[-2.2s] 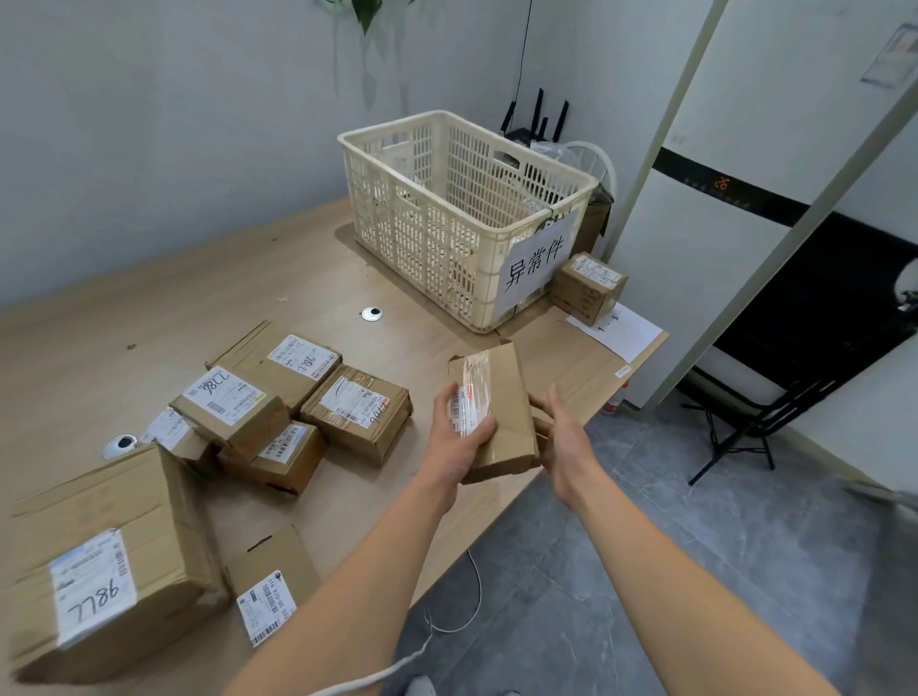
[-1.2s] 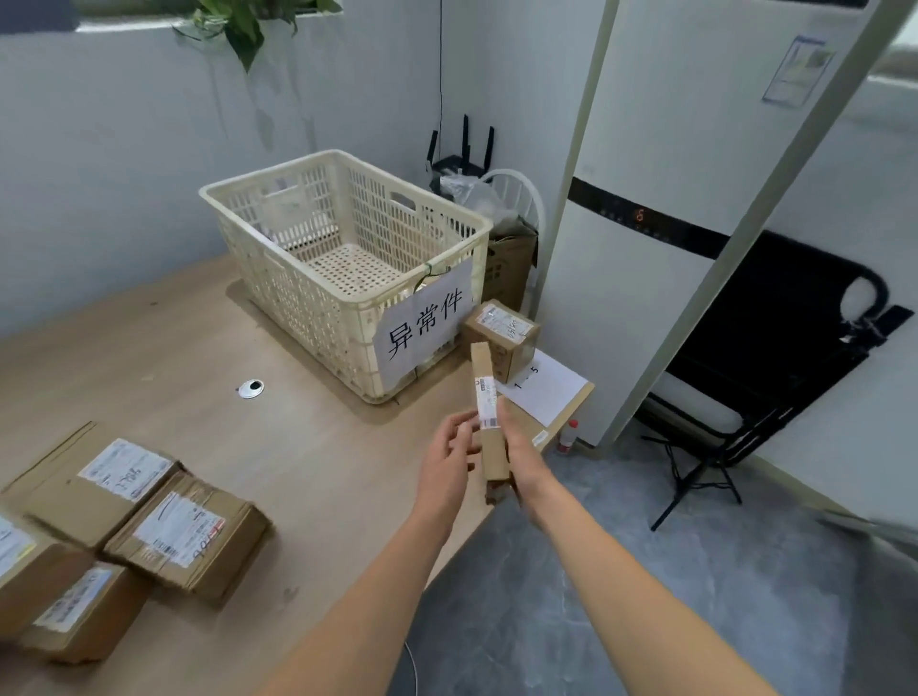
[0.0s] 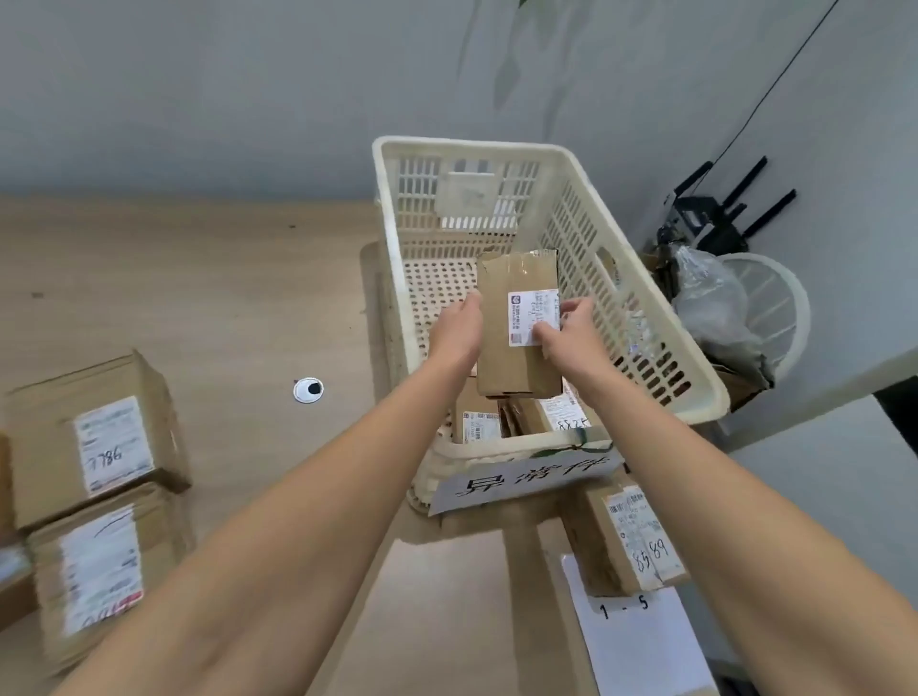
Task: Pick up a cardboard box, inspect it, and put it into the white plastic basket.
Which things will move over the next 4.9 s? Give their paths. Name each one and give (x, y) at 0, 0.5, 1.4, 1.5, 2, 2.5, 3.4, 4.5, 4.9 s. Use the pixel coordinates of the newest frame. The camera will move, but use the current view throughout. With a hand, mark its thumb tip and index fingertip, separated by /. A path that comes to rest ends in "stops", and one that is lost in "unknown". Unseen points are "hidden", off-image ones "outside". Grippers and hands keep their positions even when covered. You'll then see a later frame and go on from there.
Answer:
small flat cardboard box with clear tape: (518, 323) (484, 402) (465, 397) stops
left hand: (474, 298)/(494, 320) (479, 365)/(474, 382) (538, 360)/(538, 376) (554, 382)/(556, 398) outside outside outside outside outside
right hand: (538, 330)/(556, 312) (486, 389)/(498, 393) (559, 392)/(559, 406) (575, 425)/(571, 423) outside outside outside outside outside

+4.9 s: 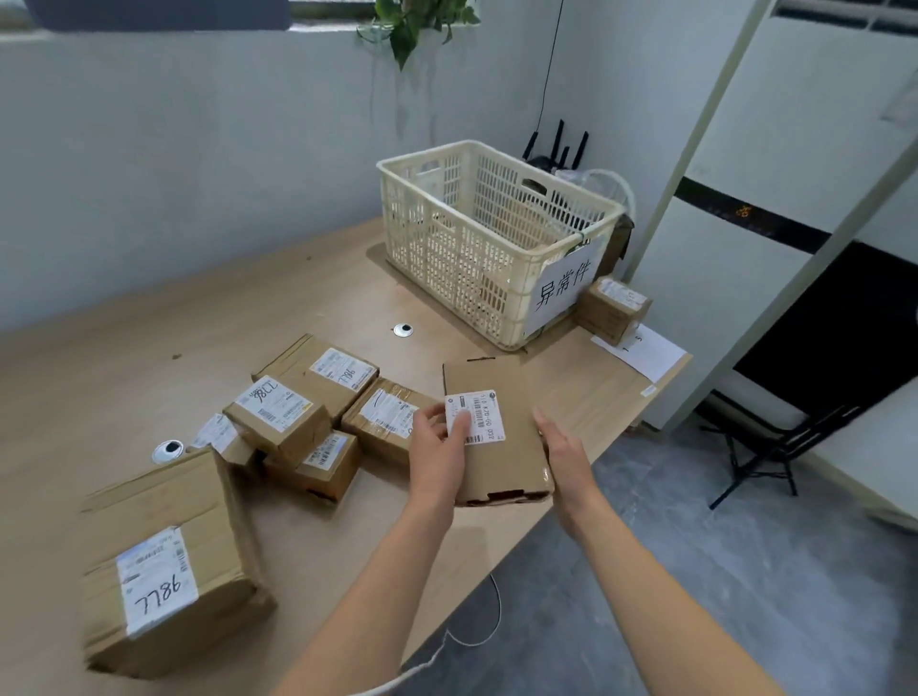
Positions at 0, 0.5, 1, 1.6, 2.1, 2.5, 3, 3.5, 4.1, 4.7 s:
flat cardboard mailer box with white label: (495, 431) (506, 450) (505, 439) (605, 392) (641, 336) (641, 279) (583, 186) (545, 213) (555, 246) (571, 217)
left hand: (462, 410)/(447, 406) (470, 421)/(477, 415) (480, 422)/(465, 396) (596, 372)/(584, 354) (631, 321)/(619, 308) (632, 270)/(622, 257) (567, 181)/(560, 183) (536, 199)/(524, 222) (549, 242)/(542, 260) (582, 226)/(575, 225)
right hand: (532, 409)/(509, 416) (529, 434)/(517, 428) (538, 435)/(542, 405) (639, 387)/(637, 376) (679, 332)/(668, 326) (667, 271)/(664, 269) (607, 171)/(599, 167) (552, 200)/(550, 202) (550, 238)/(553, 245) (595, 231)/(589, 223)

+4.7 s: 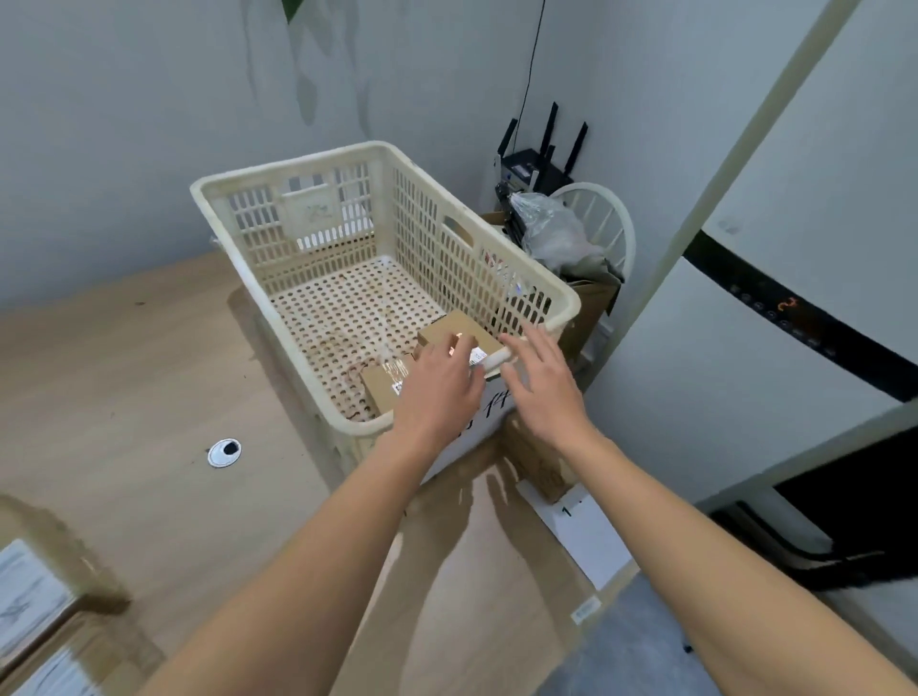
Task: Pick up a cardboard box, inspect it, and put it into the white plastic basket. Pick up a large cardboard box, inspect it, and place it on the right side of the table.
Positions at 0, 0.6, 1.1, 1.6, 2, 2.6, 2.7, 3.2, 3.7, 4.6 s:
left hand: (478, 360)/(472, 349) outside outside outside outside outside unknown
right hand: (507, 362)/(505, 338) outside/(551, 681) outside outside outside outside outside unknown

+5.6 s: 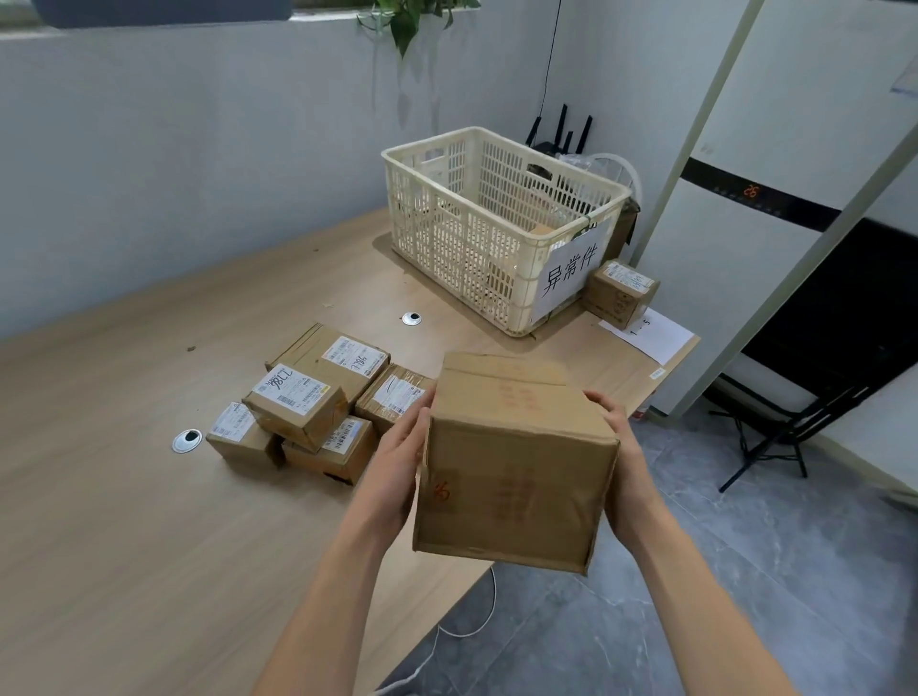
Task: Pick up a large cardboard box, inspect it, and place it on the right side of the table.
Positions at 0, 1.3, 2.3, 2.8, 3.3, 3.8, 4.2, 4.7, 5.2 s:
large cardboard box marked 7786: (514, 459) (535, 371) (532, 403) (529, 403) (541, 380) (523, 392) (528, 387) (532, 389) (535, 396)
left hand: (435, 402)/(445, 382) (437, 332)/(456, 341) (481, 397)/(445, 369) (488, 381)/(484, 369) (472, 377)/(497, 366) (493, 389)/(430, 353) (427, 368)/(455, 357) (468, 368)/(468, 371) (473, 399)/(482, 384)
right hand: (596, 399)/(576, 392) (618, 365)/(578, 370) (612, 411)/(599, 380) (602, 374)/(613, 351) (604, 353)/(589, 345) (571, 381)/(574, 360) (600, 375)/(582, 363) (599, 377)/(581, 382) (596, 369)/(573, 356)

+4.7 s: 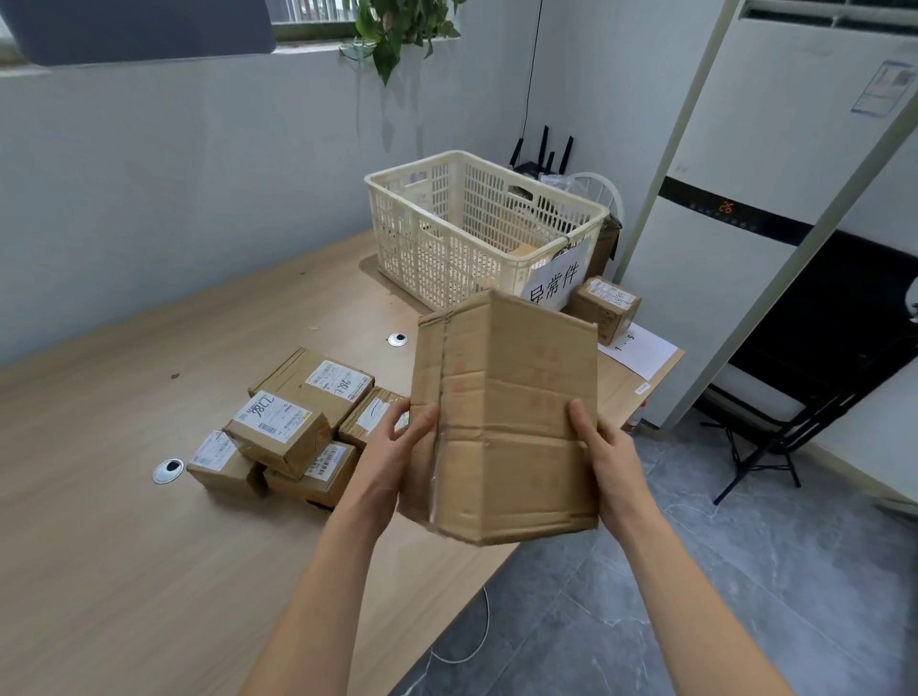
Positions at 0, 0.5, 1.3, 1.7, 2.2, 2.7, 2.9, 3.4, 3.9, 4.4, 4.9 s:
large cardboard box marked 7786: (502, 416) (505, 422) (503, 415) (510, 418) (566, 405) (643, 386) (647, 380) (618, 343) (585, 339) (577, 336) (585, 326)
left hand: (439, 397)/(442, 398) (447, 426)/(456, 410) (448, 412)/(434, 398) (444, 412)/(440, 396) (516, 392)/(513, 374) (627, 375)/(616, 354) (636, 363)/(622, 343) (608, 325)/(587, 313) (585, 329)/(564, 330) (583, 327)/(564, 329) (592, 314)/(569, 308)
right hand: (570, 402)/(555, 405) (567, 393)/(546, 380) (577, 414)/(585, 385) (583, 403)/(546, 400) (646, 399)/(607, 398) (720, 378)/(697, 388) (720, 370)/(700, 380) (676, 311)/(659, 326) (631, 288)/(615, 315) (605, 312)/(607, 306) (619, 315)/(627, 301)

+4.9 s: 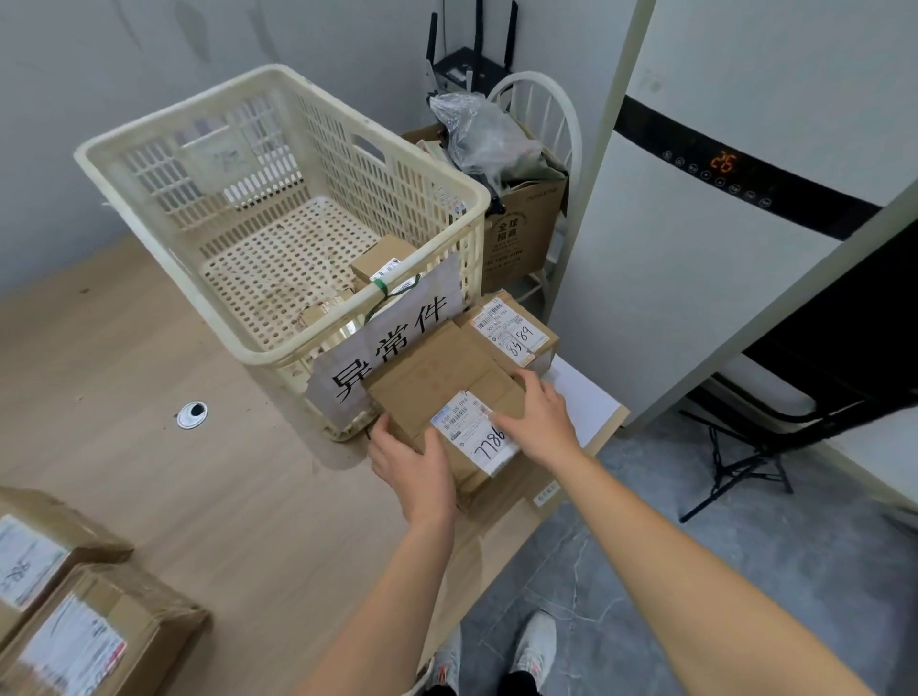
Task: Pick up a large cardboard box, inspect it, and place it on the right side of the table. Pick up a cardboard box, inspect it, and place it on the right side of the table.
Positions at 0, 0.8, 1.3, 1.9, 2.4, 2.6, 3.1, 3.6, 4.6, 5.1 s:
small cardboard box with yellow-marked 7786 label: outside outside outside outside (15, 626) (13, 636) (159, 634) outside outside outside
left hand: (428, 431)/(393, 414) (445, 635)/(445, 606) outside outside outside outside outside outside outside outside
right hand: (489, 413)/(516, 371) (489, 613)/(523, 550) outside/(330, 672) outside outside outside outside outside outside outside

